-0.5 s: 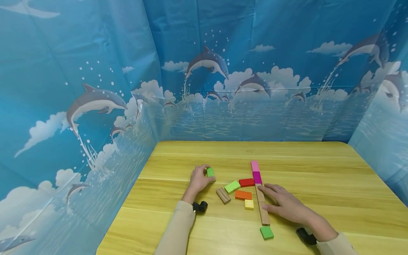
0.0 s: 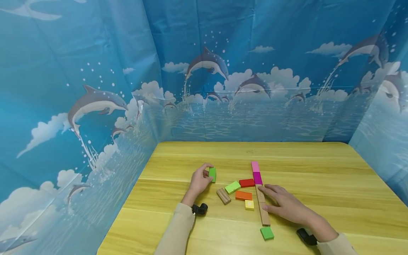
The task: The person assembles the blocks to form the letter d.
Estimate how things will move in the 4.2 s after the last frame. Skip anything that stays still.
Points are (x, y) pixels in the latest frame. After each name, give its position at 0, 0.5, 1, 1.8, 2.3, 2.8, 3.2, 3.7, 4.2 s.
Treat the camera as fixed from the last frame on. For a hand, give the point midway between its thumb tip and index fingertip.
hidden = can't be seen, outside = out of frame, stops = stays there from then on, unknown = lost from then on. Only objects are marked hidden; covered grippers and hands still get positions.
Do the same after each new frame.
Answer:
green rectangular block: hidden (214, 178) (216, 184) (218, 192) (220, 195) (221, 198) stops
ridged wooden block: (224, 196) (224, 196) (224, 196) (229, 199) (231, 201) (233, 202) stops

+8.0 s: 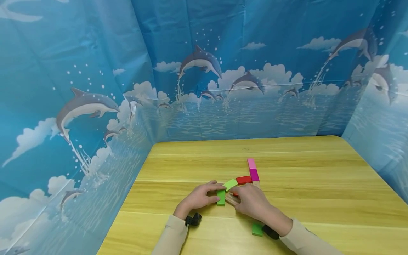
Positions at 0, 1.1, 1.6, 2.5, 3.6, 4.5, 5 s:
ridged wooden block: (232, 200) (226, 208) (224, 213) stops
right hand: (243, 199) (237, 208) (235, 212) (234, 214) (238, 198) (245, 192) (246, 195)

